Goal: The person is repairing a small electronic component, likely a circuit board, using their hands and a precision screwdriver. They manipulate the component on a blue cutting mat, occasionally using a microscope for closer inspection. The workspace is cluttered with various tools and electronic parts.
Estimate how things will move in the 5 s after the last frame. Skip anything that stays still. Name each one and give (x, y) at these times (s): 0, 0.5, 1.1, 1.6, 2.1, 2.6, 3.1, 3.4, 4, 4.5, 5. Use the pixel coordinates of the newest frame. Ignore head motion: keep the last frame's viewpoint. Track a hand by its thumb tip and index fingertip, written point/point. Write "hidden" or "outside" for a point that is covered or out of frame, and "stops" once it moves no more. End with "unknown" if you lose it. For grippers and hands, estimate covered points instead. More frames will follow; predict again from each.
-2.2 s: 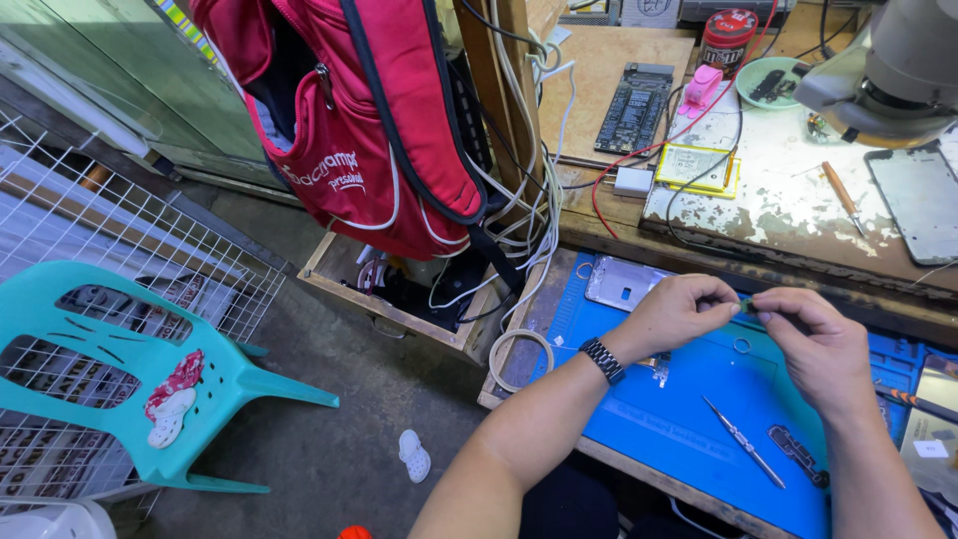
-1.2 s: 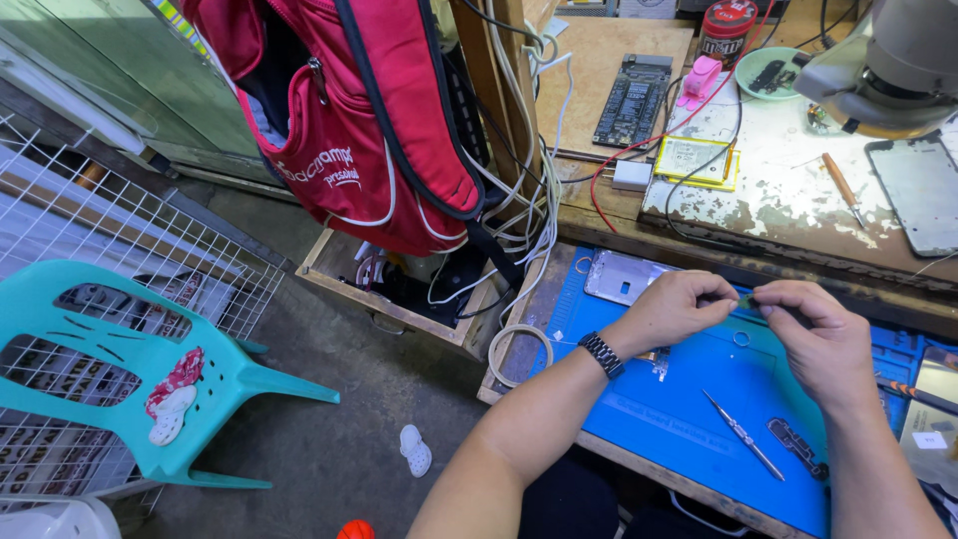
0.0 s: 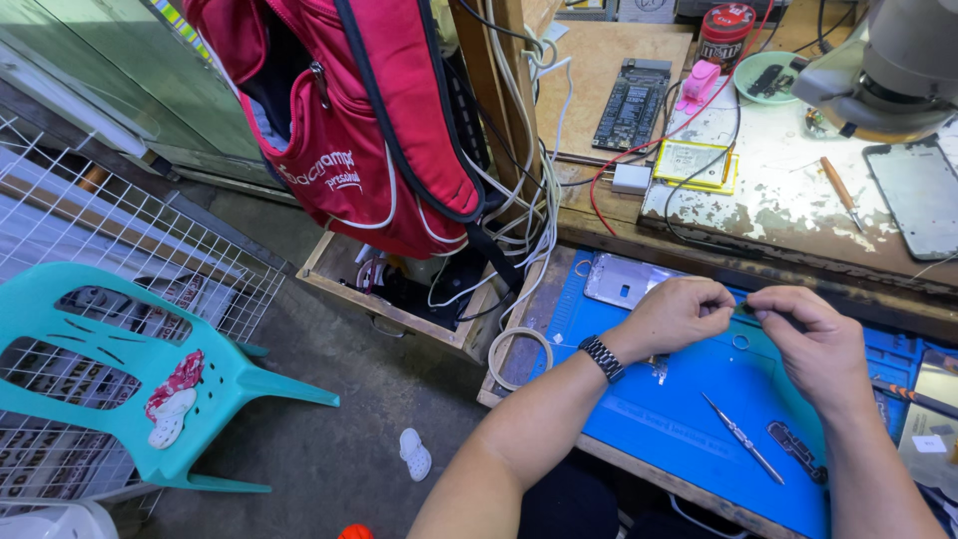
small green circuit board: (741, 308) (742, 309) (741, 309) (738, 311) (777, 311) (761, 313) stops
left hand: (729, 316)/(729, 308) (728, 316)/(728, 308) (732, 313)/(729, 310) (727, 313)/(727, 311) (744, 317)/(751, 312) (749, 318)/(751, 315) (753, 320)/(757, 307) (754, 324)/(762, 306) (750, 316)/(761, 299) (753, 318)/(762, 302) (757, 321)/(763, 304)
right hand: (762, 316)/(754, 303) (763, 317)/(755, 304) (764, 318)/(754, 304) (760, 318)/(751, 306) (802, 327)/(803, 313) (781, 325)/(779, 314) (776, 327)/(773, 314) stops

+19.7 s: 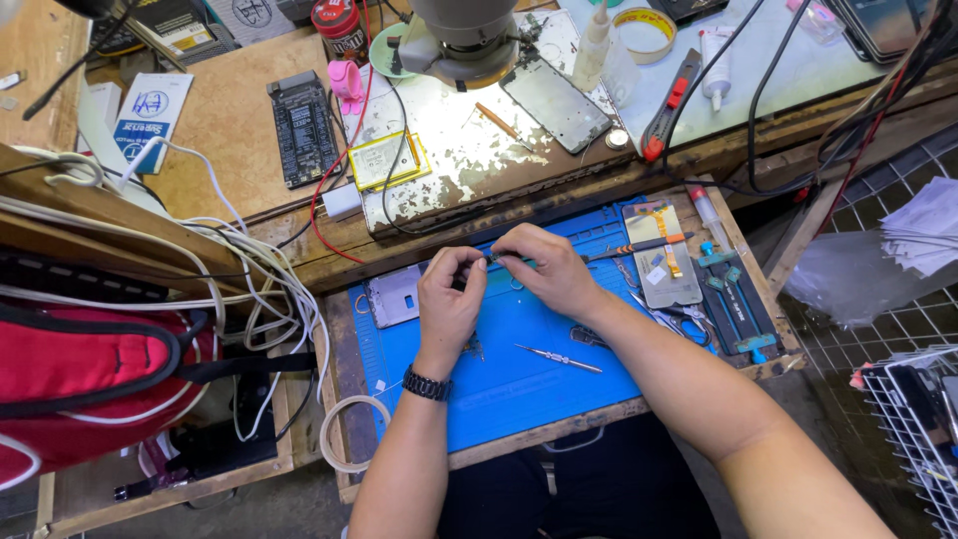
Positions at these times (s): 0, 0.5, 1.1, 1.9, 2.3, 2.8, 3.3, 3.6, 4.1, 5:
left hand: (483, 261)/(480, 258) (493, 266)/(479, 239) (489, 263)/(480, 247) (484, 260)/(481, 243) (480, 269)/(474, 248) (475, 270)/(472, 250) (478, 269)/(473, 251) (479, 267)/(475, 254) (483, 267)/(478, 262) (481, 271)/(468, 255)

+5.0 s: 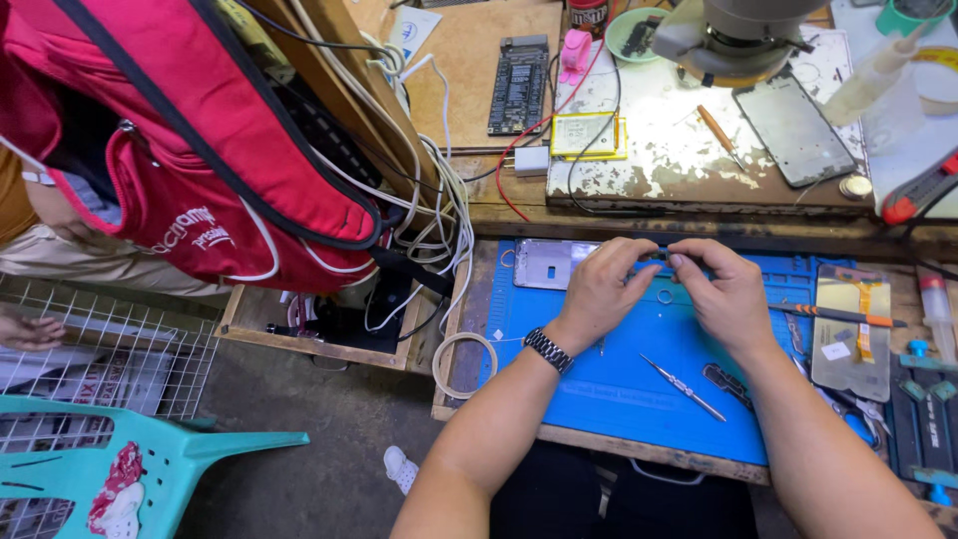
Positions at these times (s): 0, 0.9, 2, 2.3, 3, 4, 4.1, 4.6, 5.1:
small green circuit board: (662, 253) (672, 245) (674, 255) (676, 252) (677, 255) (701, 249) (729, 253) (703, 254) (684, 255)
left hand: (656, 268)/(650, 248) (665, 262)/(660, 238) (666, 264)/(665, 246) (664, 262)/(664, 245) (665, 260)/(667, 246) (696, 291)/(718, 220) (740, 420)/(840, 294) (725, 359)/(801, 261) (677, 261)/(675, 250)
right hand: (675, 261)/(671, 249) (690, 259)/(693, 249) (689, 261)/(692, 248) (691, 261)/(695, 246) (689, 262)/(692, 246) (693, 262)/(694, 247) (693, 261)/(696, 240) (701, 262)/(698, 239) (698, 264)/(700, 248)

